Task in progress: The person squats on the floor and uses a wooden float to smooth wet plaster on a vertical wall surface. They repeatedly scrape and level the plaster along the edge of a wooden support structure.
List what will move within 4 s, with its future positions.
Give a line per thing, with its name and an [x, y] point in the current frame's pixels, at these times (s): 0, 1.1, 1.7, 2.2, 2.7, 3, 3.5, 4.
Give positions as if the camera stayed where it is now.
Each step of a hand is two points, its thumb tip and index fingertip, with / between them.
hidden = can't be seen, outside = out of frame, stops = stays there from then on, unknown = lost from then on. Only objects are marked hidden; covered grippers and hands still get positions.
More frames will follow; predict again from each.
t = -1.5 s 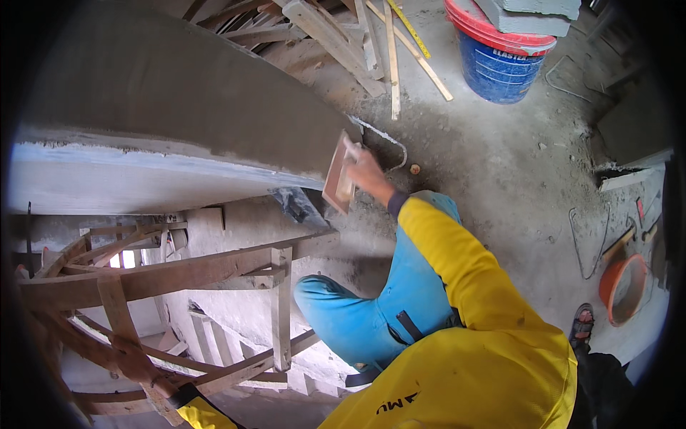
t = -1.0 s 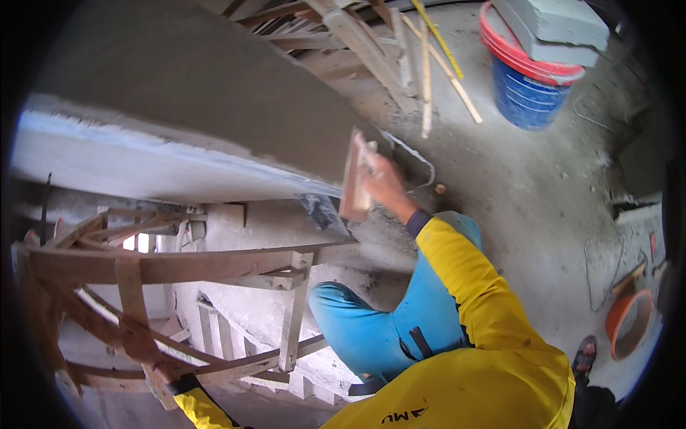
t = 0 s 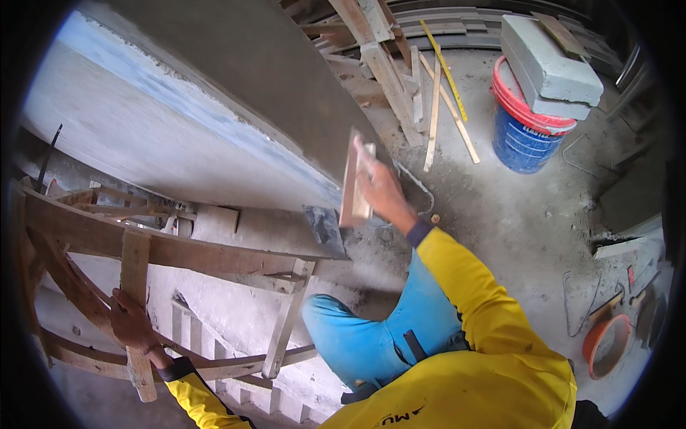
wooden plastering float: [356, 180] [346, 173] [333, 156] [324, 182] [311, 134] [302, 173] [296, 109] [314, 143]
left hand: [115, 291]/[116, 296] [120, 286]/[125, 296] stops
right hand: [359, 166]/[355, 130] [348, 156]/[345, 117] [335, 149]/[323, 103] [333, 159]/[322, 113] [320, 123]/[316, 79] [312, 150]/[295, 100] [303, 106]/[283, 58] [316, 120]/[294, 75]

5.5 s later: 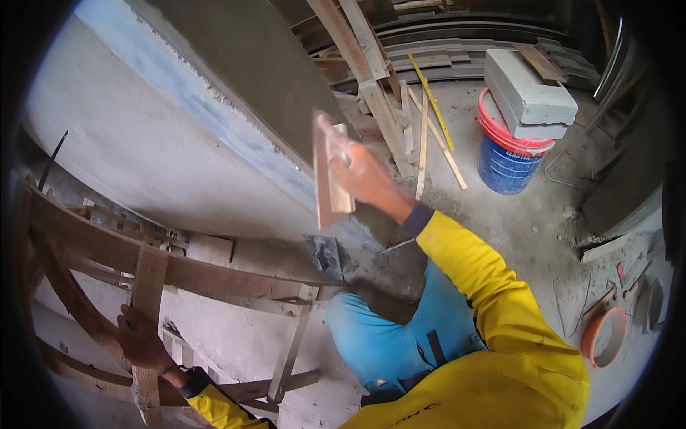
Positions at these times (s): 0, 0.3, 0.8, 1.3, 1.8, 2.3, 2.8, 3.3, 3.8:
wooden plastering float: [330, 172] [346, 160] [325, 147] [347, 142] [307, 149] [299, 103] [313, 124] [252, 83] [292, 67]
right hand: [334, 152]/[324, 109] [341, 146]/[335, 105] [335, 140]/[325, 100] [343, 126]/[336, 88] [312, 122]/[292, 80] [304, 99]/[284, 56] [308, 101]/[281, 65] [268, 70]/[237, 35] [294, 57]/[274, 21]

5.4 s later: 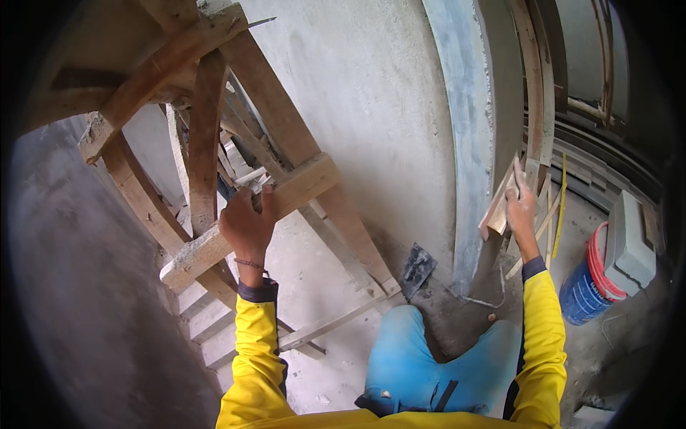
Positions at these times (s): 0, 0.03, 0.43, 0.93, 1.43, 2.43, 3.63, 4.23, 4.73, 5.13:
wooden plastering float: [499, 199] [497, 196] [501, 208] [491, 203] [485, 211] [494, 228] [481, 240] [494, 217] [481, 225] [479, 220]
left hand: [267, 187]/[255, 201] [265, 189]/[252, 202] [266, 186]/[254, 202] [253, 192]/[241, 202] [251, 186]/[235, 195] [239, 179]/[223, 183] [242, 178]/[225, 181] [251, 180]/[237, 183] [248, 181]/[233, 188] [251, 183]/[238, 190]
right hand: [516, 171]/[519, 140] [513, 177]/[516, 145] [516, 186]/[520, 156] [494, 193]/[500, 166] [490, 202]/[505, 171] [501, 222]/[513, 196] [488, 231]/[501, 201] [499, 212]/[513, 184] [491, 214]/[505, 187] [490, 209]/[504, 180]

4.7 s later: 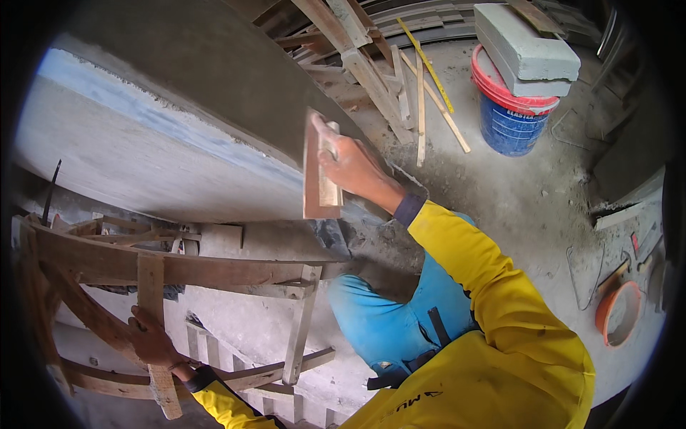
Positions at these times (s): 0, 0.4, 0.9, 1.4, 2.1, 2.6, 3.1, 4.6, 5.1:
wooden plastering float: [322, 167] [317, 163] [317, 141] [333, 174] [351, 152] [340, 161] [318, 153] [343, 200] [354, 167]
right hand: [323, 149]/[317, 109] [319, 144]/[311, 104] [318, 132]/[307, 88] [335, 161]/[322, 120] [349, 145]/[347, 110] [344, 149]/[337, 116] [322, 138]/[313, 97] [348, 186]/[341, 151] [355, 165]/[351, 131]

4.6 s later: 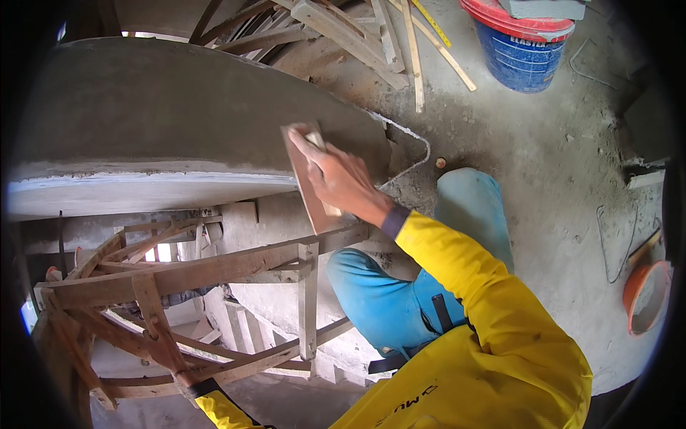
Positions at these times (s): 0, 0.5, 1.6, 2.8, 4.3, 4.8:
wooden plastering float: [312, 177] [322, 135] [335, 151] [349, 156] [383, 158] [359, 162]
left hand: [153, 317]/[155, 328] [149, 313]/[149, 322] [147, 316]/[138, 321] [143, 314]/[138, 321] [143, 315]/[136, 321] [149, 327]/[139, 332]
right hand: [317, 160]/[300, 121] [323, 132]/[311, 93] [342, 143]/[336, 106] [354, 147]/[354, 115] [386, 141]/[391, 125] [370, 142]/[369, 140]

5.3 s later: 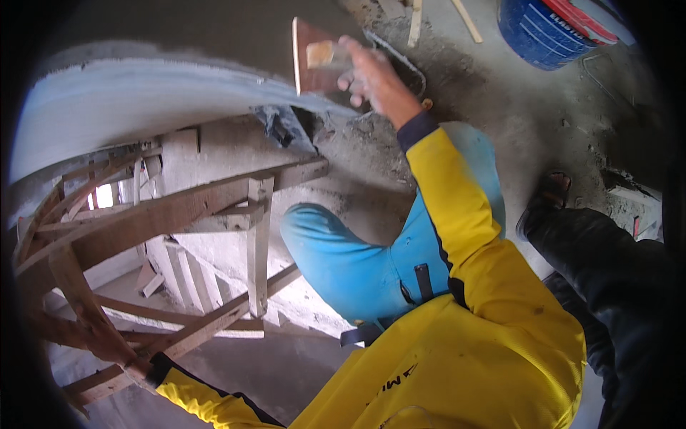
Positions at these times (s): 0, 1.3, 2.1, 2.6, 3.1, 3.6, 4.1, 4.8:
wooden plastering float: [319, 58] [360, 61] [357, 78] [349, 85] [347, 83] [363, 80] [366, 79] [367, 65]
right hand: [345, 43]/[336, 58] [379, 54]/[366, 63] [371, 54]/[365, 56] [366, 64]/[362, 59] [363, 61]/[361, 50] [373, 58]/[372, 51] [373, 55]/[368, 62] [383, 61]/[369, 70]

